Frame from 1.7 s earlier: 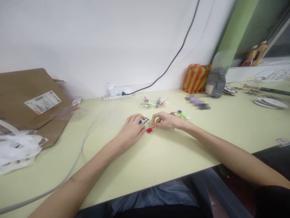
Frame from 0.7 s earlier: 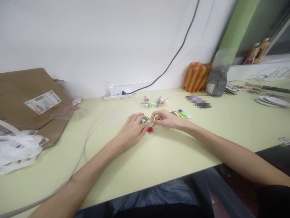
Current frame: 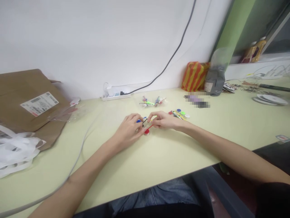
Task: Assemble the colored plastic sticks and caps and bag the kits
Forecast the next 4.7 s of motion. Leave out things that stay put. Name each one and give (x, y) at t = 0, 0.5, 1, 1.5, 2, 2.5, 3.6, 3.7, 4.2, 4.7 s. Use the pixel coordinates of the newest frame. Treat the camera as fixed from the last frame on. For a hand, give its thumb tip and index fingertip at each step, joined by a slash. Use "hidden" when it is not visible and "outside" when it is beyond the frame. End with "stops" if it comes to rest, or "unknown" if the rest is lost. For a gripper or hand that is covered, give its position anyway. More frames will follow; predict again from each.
red plastic stick: (148, 129) (146, 128) (146, 127) (145, 126) (144, 123) hidden hidden hidden hidden hidden
green round cap: hidden (165, 114) (165, 114) (165, 113) (153, 134) stops
green plastic stick: hidden (157, 119) (157, 119) (157, 119) (157, 120) (157, 120) (148, 121) (149, 123) (151, 130) (151, 130)
left hand: (146, 129)/(142, 133) (145, 132)/(144, 131) (144, 130)/(146, 129) (142, 128)/(147, 121) (141, 126)/(147, 121) (150, 135)/(152, 135) (143, 123)/(144, 126) (144, 124)/(145, 128) (147, 131)/(148, 136) (149, 134)/(145, 139)
right hand: (151, 124)/(149, 124) (163, 109)/(160, 110) (169, 113)/(168, 113) (168, 113)/(166, 114) (154, 131)/(152, 132) (159, 117)/(157, 119) (153, 120)/(150, 120) (151, 122)/(151, 121) (154, 131)/(155, 131) (156, 132)/(157, 131)

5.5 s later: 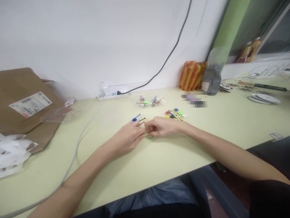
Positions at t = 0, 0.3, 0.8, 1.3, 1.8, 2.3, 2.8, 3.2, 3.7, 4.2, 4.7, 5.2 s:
green round cap: (149, 135) (142, 135) (144, 133) (140, 130) (138, 127) hidden hidden hidden (138, 129) hidden hidden hidden
green plastic stick: (140, 135) (137, 137) (144, 133) (142, 129) (138, 126) (137, 126) (135, 126) (134, 125) hidden hidden hidden hidden
yellow round cap: (167, 118) (167, 118) (167, 118) (166, 116) (163, 112) (154, 132) (143, 132) stops
yellow plastic stick: (153, 124) (153, 124) (153, 124) (153, 124) (153, 124) (155, 123) (152, 113) (140, 122) (143, 123) (142, 125) (143, 126) (138, 129)
left hand: (145, 135)/(143, 141) (140, 136)/(135, 141) (143, 135)/(145, 133) (139, 130)/(139, 132) (136, 127)/(138, 124) (145, 135)/(153, 132) (141, 130)/(148, 128) (139, 123)/(141, 121) (138, 124)/(137, 129) (138, 126)/(142, 128) (141, 127)/(138, 133) (139, 128)/(135, 135)
right hand: (151, 136)/(151, 135) (146, 135)/(143, 136) (165, 113)/(164, 115) (168, 116)/(166, 118) (162, 110)/(161, 113) (155, 120)/(153, 122) (157, 111)/(155, 114) (144, 124)/(143, 125) (144, 123)/(143, 124) (145, 124)/(143, 127) (145, 122)/(147, 126) (144, 126)/(145, 126)

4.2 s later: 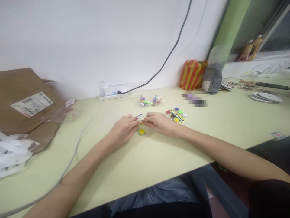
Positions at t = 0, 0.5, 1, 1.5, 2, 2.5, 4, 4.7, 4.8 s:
yellow round cap: (142, 131) (142, 131) (142, 131) (142, 132) (142, 132) (141, 132) (143, 126) (135, 127) (133, 128)
yellow plastic stick: (142, 124) (143, 126) (141, 128) (142, 129) (142, 130) (144, 130) hidden (135, 127) (133, 127)
white round cap: (169, 120) (169, 120) (169, 120) (169, 120) (169, 120) hidden (150, 137) (144, 132) (144, 132)
white plastic stick: (166, 122) (166, 122) (166, 122) (166, 122) (166, 122) (166, 122) (154, 120) (144, 125) (142, 125)
left hand: (138, 126)/(142, 127) (141, 126)/(138, 132) (140, 128)/(136, 135) (139, 129)/(140, 134) (138, 130)/(140, 134) (138, 128)/(137, 134) (148, 138)/(152, 138) (142, 125)/(142, 124) (142, 125)/(141, 125)
right hand: (145, 123)/(143, 126) (145, 122)/(147, 125) (144, 125)/(146, 125) (144, 126)/(145, 123) (143, 128)/(145, 128) (158, 113)/(158, 115) (163, 123)/(165, 124) (147, 128)/(148, 128) (145, 128)/(146, 129)

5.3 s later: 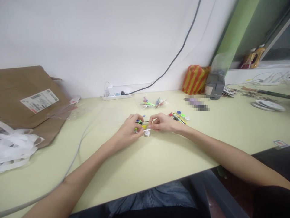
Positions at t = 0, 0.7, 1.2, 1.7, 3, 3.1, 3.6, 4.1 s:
small clear plastic bag: hidden hidden (117, 114) (128, 105) (140, 111) (140, 110) (137, 113) (139, 108)
left hand: (145, 130)/(141, 137) (144, 132)/(144, 138) (121, 119)/(118, 111) (126, 113)/(131, 111) (131, 110)/(137, 116) (131, 110)/(136, 117) (130, 110)/(129, 119) (116, 102)/(131, 102)
right hand: (147, 129)/(151, 128) (148, 131)/(154, 131) (148, 130)/(151, 133) (153, 118)/(147, 116) (150, 111)/(152, 113) (151, 110)/(152, 108) (150, 112)/(147, 112) (154, 106)/(157, 109)

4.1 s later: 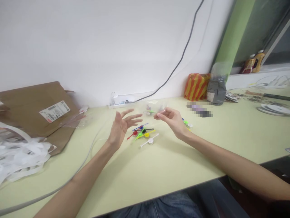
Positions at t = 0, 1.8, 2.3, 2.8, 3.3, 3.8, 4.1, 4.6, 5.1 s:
small clear plastic bag: (143, 116) (138, 120) (138, 120) (131, 117) (125, 116) (130, 118) (131, 118) stops
left hand: (122, 111)/(136, 111) (137, 128)/(134, 106) (136, 129)/(134, 106) (130, 123)/(127, 106) (123, 121)/(117, 106) (127, 125)/(124, 109) (129, 126)/(126, 109) stops

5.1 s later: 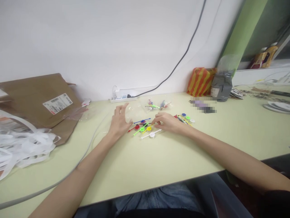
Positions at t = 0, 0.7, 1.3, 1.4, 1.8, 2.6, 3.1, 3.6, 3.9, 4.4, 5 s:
green round cap: (142, 129) (142, 129) (142, 129) (142, 129) (142, 129) (142, 129) (142, 129) (142, 129) (144, 125) (153, 108) (144, 119)
green plastic stick: (140, 130) (140, 130) (140, 130) (140, 130) (140, 130) (140, 130) (140, 130) (140, 130) (144, 124) (151, 107) (143, 119)
yellow round cap: (149, 128) (148, 121) (150, 114) (147, 117) (125, 109) (128, 120) (131, 121) hidden hidden hidden hidden
yellow plastic stick: (148, 128) (148, 121) (150, 114) (146, 117) (125, 109) hidden hidden hidden hidden hidden hidden
black stick with cap: (145, 126) (145, 126) (145, 126) (145, 126) (145, 126) (150, 114) (147, 112) (129, 121) (131, 122) (130, 122) (135, 125)
small clear plastic bag: (135, 112) (134, 112) (141, 116) (142, 117) (127, 104) (135, 113) (139, 113) (135, 112) (138, 114) (136, 113) (142, 117)
left hand: (131, 120)/(129, 104) (131, 120)/(129, 103) (137, 122)/(139, 105) (138, 122)/(141, 106) (132, 115)/(124, 102) (134, 119)/(130, 103) (138, 121)/(134, 104) (134, 120)/(131, 103) (136, 121)/(134, 104) (135, 120)/(132, 103) (139, 125)/(142, 105)
right hand: (155, 126)/(151, 126) (156, 117)/(155, 121) (157, 111)/(156, 114) (155, 113)/(153, 116) (156, 116)/(154, 116) (158, 109)/(158, 112) (157, 109)/(156, 112) (155, 119)/(151, 119) (152, 124)/(151, 125) (165, 104)/(164, 111) (153, 116)/(154, 119)

